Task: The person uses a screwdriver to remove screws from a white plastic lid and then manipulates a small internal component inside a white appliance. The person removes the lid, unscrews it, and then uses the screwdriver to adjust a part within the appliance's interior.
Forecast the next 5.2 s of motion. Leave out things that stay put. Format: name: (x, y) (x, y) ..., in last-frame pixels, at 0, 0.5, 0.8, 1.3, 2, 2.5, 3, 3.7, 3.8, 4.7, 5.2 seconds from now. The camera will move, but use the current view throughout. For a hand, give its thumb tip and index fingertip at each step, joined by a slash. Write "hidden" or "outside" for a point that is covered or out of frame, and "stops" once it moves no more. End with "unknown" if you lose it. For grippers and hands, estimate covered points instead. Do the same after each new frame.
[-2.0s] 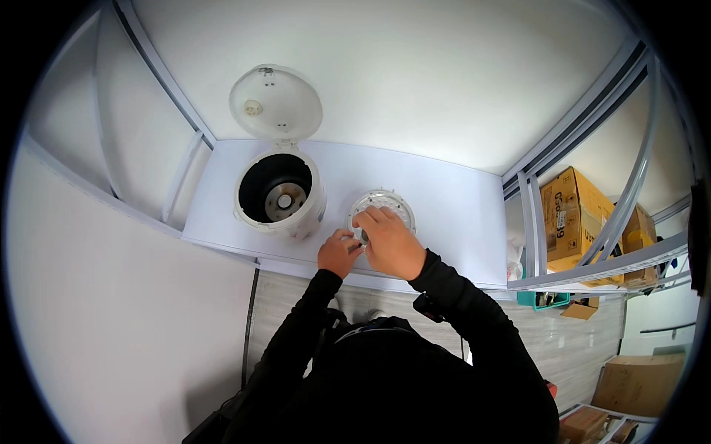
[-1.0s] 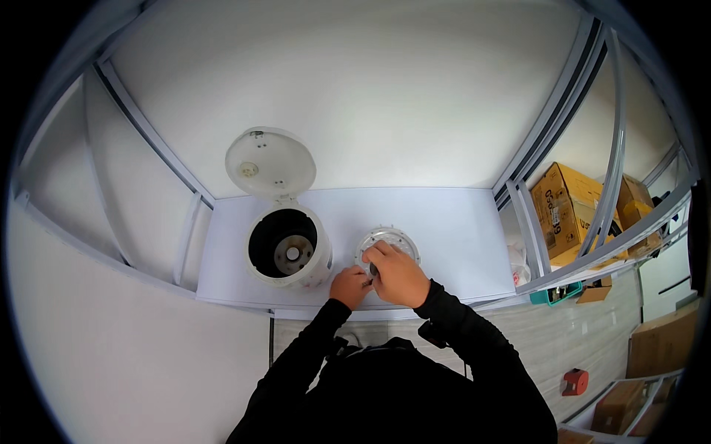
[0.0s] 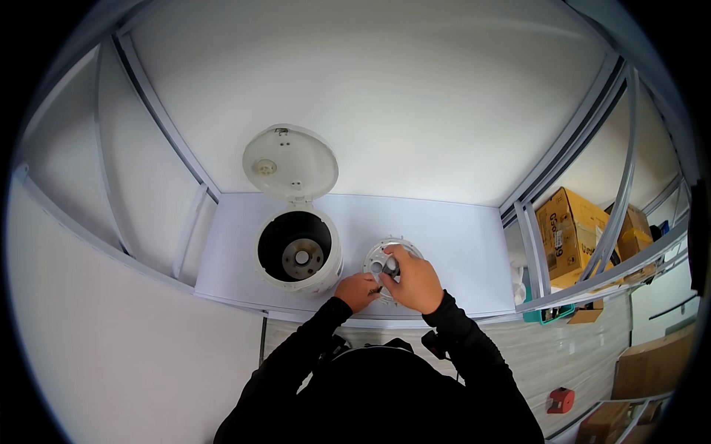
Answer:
gray-handled screwdriver: (390, 268) (415, 254) (420, 256) (431, 257) (422, 263) (418, 279) (353, 261) (321, 232) (318, 233) stops
left hand: (378, 296)/(377, 291) (379, 288)/(381, 285) (378, 288)/(381, 287) (378, 285)/(377, 285) (406, 268)/(399, 254) (411, 271)/(398, 261) (346, 255)/(337, 251) (318, 231)/(318, 214) stops
right hand: (383, 273)/(389, 253) (418, 247)/(428, 231) (425, 250)/(434, 234) (433, 253)/(442, 238) (440, 281)/(456, 271) (429, 298)/(430, 276) (365, 287)/(363, 258) (315, 259)/(327, 238) (313, 259)/(326, 239) (317, 255)/(326, 239) (307, 251)/(318, 233)

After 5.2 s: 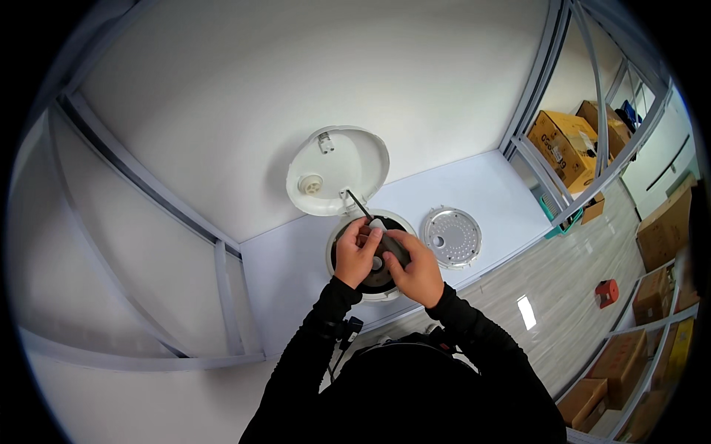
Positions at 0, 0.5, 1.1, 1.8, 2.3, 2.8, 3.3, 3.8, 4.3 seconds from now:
gray-handled screwdriver: (381, 231) (381, 228) (385, 228) (384, 230) (385, 232) (398, 244) (413, 246) (412, 233) (383, 232)
left hand: (377, 230)/(371, 218) (378, 228)/(378, 221) (376, 222)/(381, 214) (377, 225)/(380, 215) (379, 228)/(380, 217) (341, 210)/(349, 207) (337, 226)/(339, 218) (375, 242)/(378, 242) (372, 223)/(374, 233)
right hand: (388, 254)/(391, 231) (389, 255)/(399, 229) (396, 255)/(402, 231) (391, 259)/(395, 238) (395, 255)/(398, 234) (413, 264)/(413, 245) (432, 261)/(429, 246) (428, 252)/(427, 234) (395, 251)/(396, 234)

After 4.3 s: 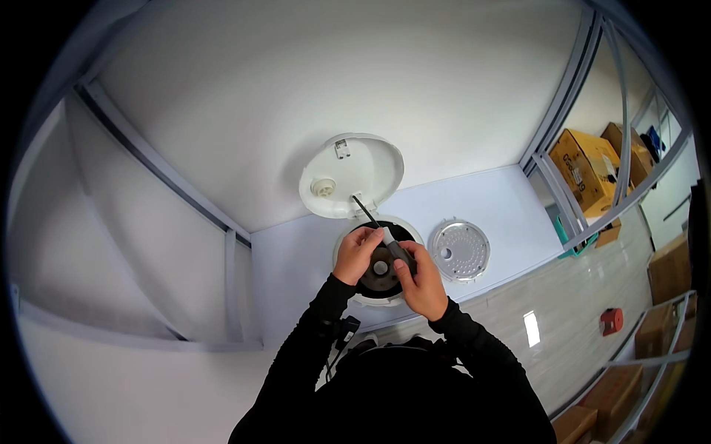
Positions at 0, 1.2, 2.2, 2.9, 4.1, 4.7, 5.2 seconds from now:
gray-handled screwdriver: (389, 240) (386, 244) (385, 246) (385, 246) (385, 247) (386, 248) (394, 258)
left hand: (380, 230)/(381, 239) (381, 233)/(380, 244) (380, 227)/(382, 241) (382, 232)/(379, 246) (379, 231)/(389, 236) (380, 229)/(388, 236) (356, 209)/(367, 215)
right hand: (398, 261)/(402, 245) (391, 265)/(394, 253) (386, 270)/(398, 252) (385, 268)/(401, 248) (384, 273)/(396, 252) (389, 275)/(396, 253) (402, 287)/(407, 265)

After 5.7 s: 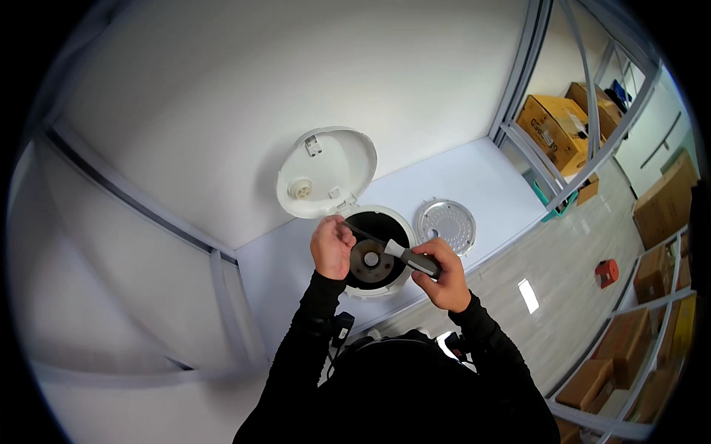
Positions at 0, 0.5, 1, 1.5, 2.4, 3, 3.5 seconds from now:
gray-handled screwdriver: (398, 251) (432, 250) (423, 263) (390, 224) (366, 201) (366, 198) (364, 191)
left hand: (330, 217)/(340, 220) (345, 246)/(360, 252) (381, 242)/(389, 244) (387, 229)/(386, 229) (362, 205)/(365, 218) (363, 200)/(368, 214) (359, 194)/(366, 206)
right hand: (416, 274)/(415, 252) (451, 269)/(452, 249) (445, 278)/(443, 259) (405, 256)/(404, 225) (374, 233)/(379, 205) (377, 229)/(381, 201) (377, 218)/(375, 195)

